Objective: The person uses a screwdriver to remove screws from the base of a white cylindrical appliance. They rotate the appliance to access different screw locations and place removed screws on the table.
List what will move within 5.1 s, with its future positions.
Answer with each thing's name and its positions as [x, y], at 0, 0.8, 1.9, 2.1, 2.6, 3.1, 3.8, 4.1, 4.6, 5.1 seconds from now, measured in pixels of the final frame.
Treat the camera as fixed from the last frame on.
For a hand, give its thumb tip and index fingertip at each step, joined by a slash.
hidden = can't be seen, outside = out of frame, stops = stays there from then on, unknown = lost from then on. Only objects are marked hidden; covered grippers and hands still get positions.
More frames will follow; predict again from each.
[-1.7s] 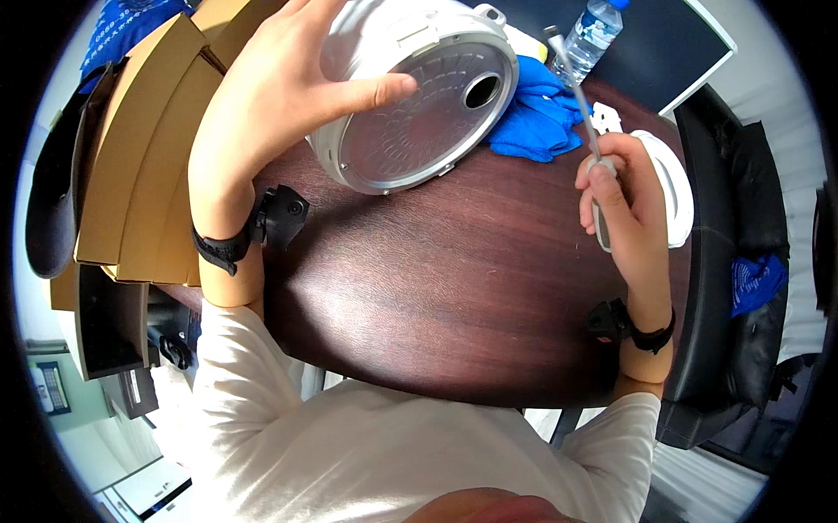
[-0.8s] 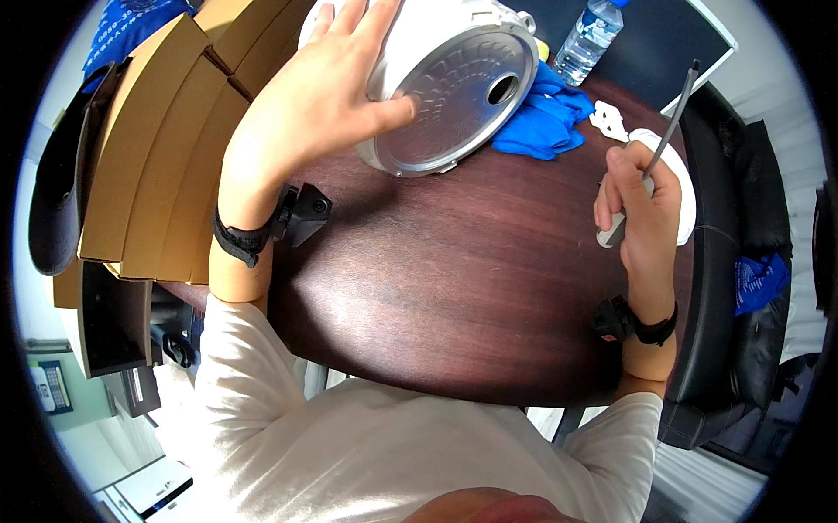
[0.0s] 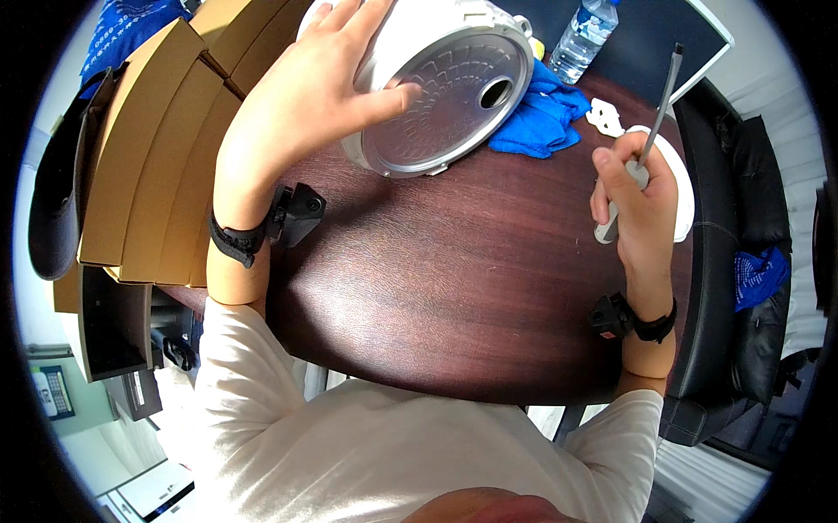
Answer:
white cylindrical rice cooker: [419, 75] [428, 74] [436, 68] [432, 73] [421, 82] [432, 77] [429, 76] [426, 74] [425, 76] [423, 80]
gray-handled screwdriver: [642, 162] [648, 163] [603, 157] [621, 141] [609, 150] [591, 185] [552, 190] [559, 178] [546, 186] [568, 149]
left hand: [405, 90]/outside [407, 74]/outside [434, 88]/[466, 1] [427, 90]/[456, 4] [446, 113]/[463, 14] [443, 102]/[476, 12] [442, 93]/[478, 10] [441, 94]/[477, 9] [453, 88]/[477, 7] [453, 93]/[455, 1]
right hand: [597, 153]/[607, 159] [609, 158]/[615, 139] [594, 186]/[600, 124] [607, 177]/[619, 111] [607, 207]/[613, 121] [587, 227]/[585, 164] [556, 219]/[556, 177] [562, 205]/[560, 168] [540, 218]/[540, 172] [568, 187]/[562, 145]

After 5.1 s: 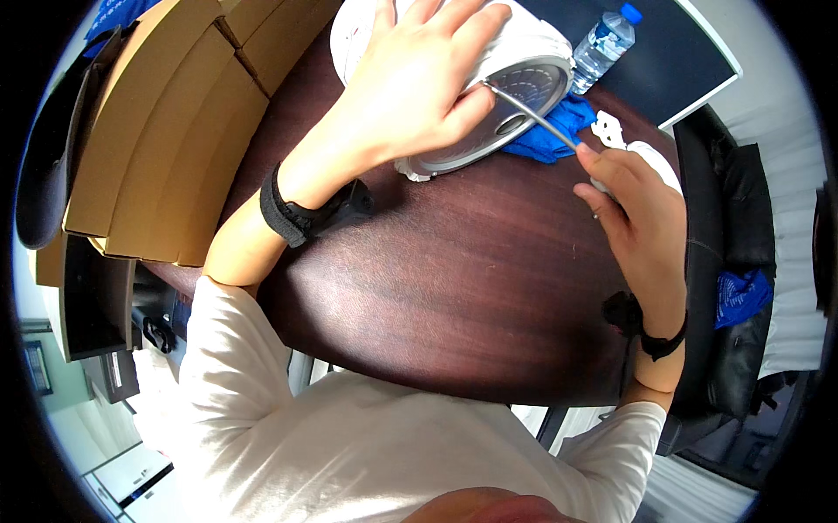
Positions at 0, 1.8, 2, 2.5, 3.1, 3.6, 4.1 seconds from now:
gray-handled screwdriver: [585, 157] [583, 151] [585, 151] [594, 135] [569, 157] [571, 158] [611, 134]
right hand: [580, 193]/[581, 152] [569, 149]/[599, 174] [570, 151]/[598, 170] [576, 134]/[605, 148] [552, 153]/[575, 175] [556, 157]/[578, 181] [594, 133]/[624, 146]

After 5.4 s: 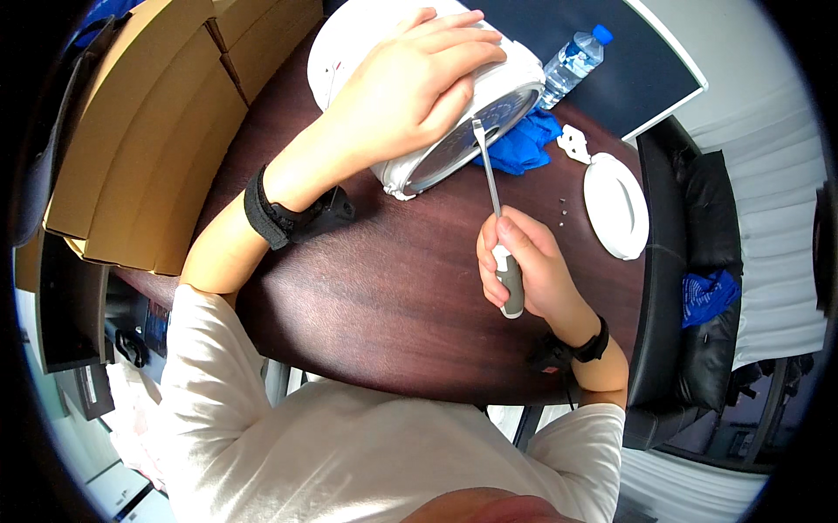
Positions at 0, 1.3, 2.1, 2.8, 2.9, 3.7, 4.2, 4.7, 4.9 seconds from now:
gray-handled screwdriver: [500, 225] [550, 189] [553, 185] [540, 203] [519, 202] [476, 192] [462, 232] [495, 195] [495, 187]
left hand: [457, 73]/[504, 52] [450, 125]/[513, 50] [452, 127]/[517, 51] [523, 137]/[545, 108] [472, 75]/[498, 129] [425, 21]/[428, 105] [360, 18]/[298, 142] [368, 9]/[374, 73] [403, 34]/[383, 106]
right hand: [501, 218]/[489, 248] [534, 188]/[552, 207] [526, 181]/[558, 204] [498, 207]/[533, 174] [475, 208]/[514, 163] [449, 225]/[463, 221] [435, 260]/[462, 258] [462, 227]/[479, 213] [476, 203]/[505, 197]

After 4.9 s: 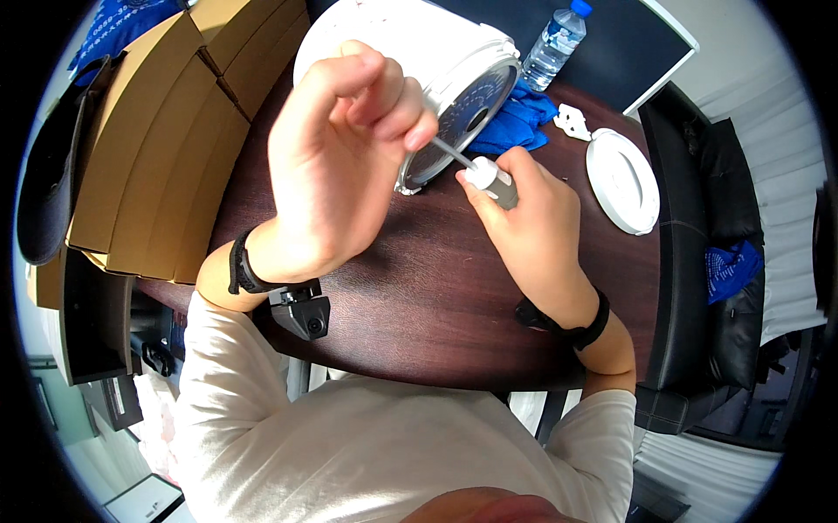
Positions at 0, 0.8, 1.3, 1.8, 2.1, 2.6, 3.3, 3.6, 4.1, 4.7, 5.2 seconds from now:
gray-handled screwdriver: [467, 163] [513, 174] [533, 212] [509, 191] [507, 192] [508, 193] [537, 165] [550, 147] [523, 185] [505, 196] [505, 191]
left hand: [340, 39]/[338, 103] [389, 30]/[423, 20] [459, 122]/[482, 35] [448, 110]/[486, 32] stops
right hand: [463, 185]/[492, 177] [533, 194]/[503, 239] [525, 168]/[516, 208] [488, 141]/[495, 191] [486, 140]/[497, 193] [495, 132]/[509, 185] [490, 144]/[516, 161] [499, 135]/[528, 149] [499, 126]/[519, 183] [488, 137]/[506, 189] [488, 134]/[501, 188]

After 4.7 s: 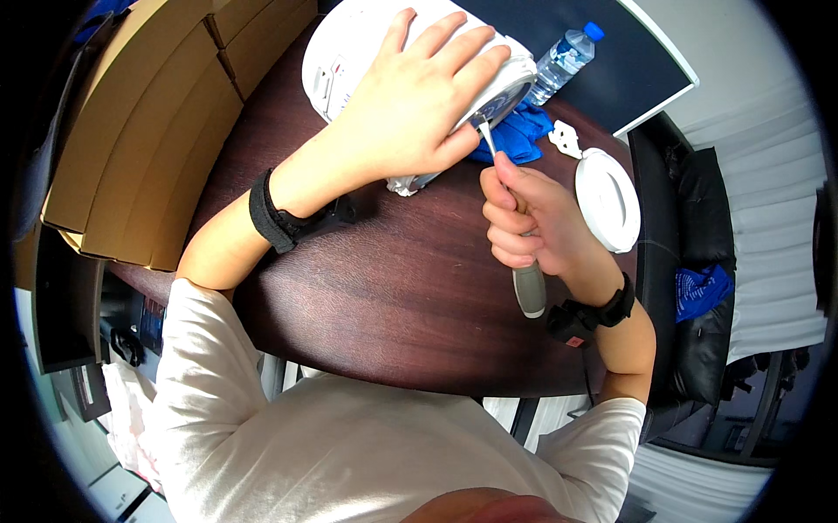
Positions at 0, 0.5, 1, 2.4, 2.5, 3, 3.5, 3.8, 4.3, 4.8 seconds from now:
gray-handled screwdriver: [512, 209] [512, 204] [528, 186] [505, 205] [505, 206] [513, 200] [545, 182] [517, 200] [512, 199] [521, 198]
right hand: [502, 149]/[514, 203] [502, 146]/[508, 201] [498, 151]/[514, 189] [494, 151]/[499, 205] [493, 150]/[498, 205] [495, 148]/[501, 196] [506, 152]/[520, 176] [500, 148]/[505, 201] stops

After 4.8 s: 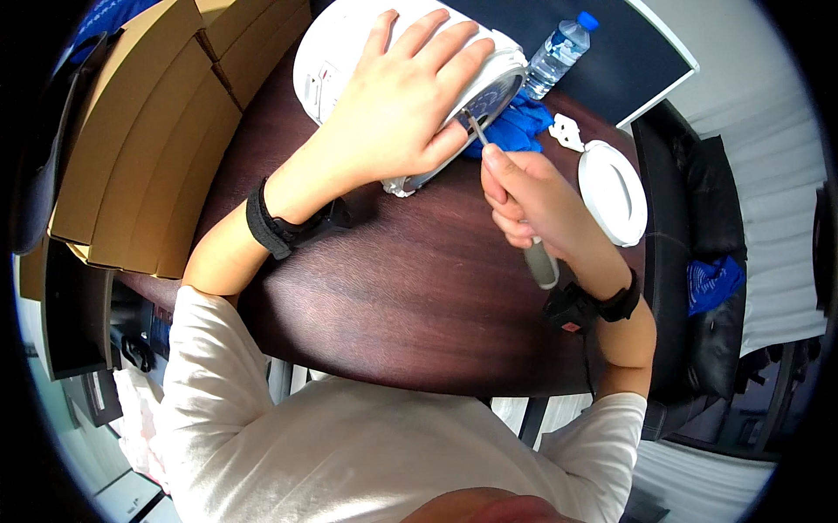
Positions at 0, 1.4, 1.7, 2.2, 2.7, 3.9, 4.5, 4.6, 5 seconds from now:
gray-handled screwdriver: [515, 194] [545, 161] [517, 189] [513, 189] [531, 173] [545, 169] [514, 197] stops
right hand: [487, 145]/[503, 192] [491, 145]/[519, 158] [487, 148]/[497, 200] [483, 142]/[496, 202] [482, 147]/[505, 174] [492, 147]/[516, 164] [490, 144]/[498, 203] stops

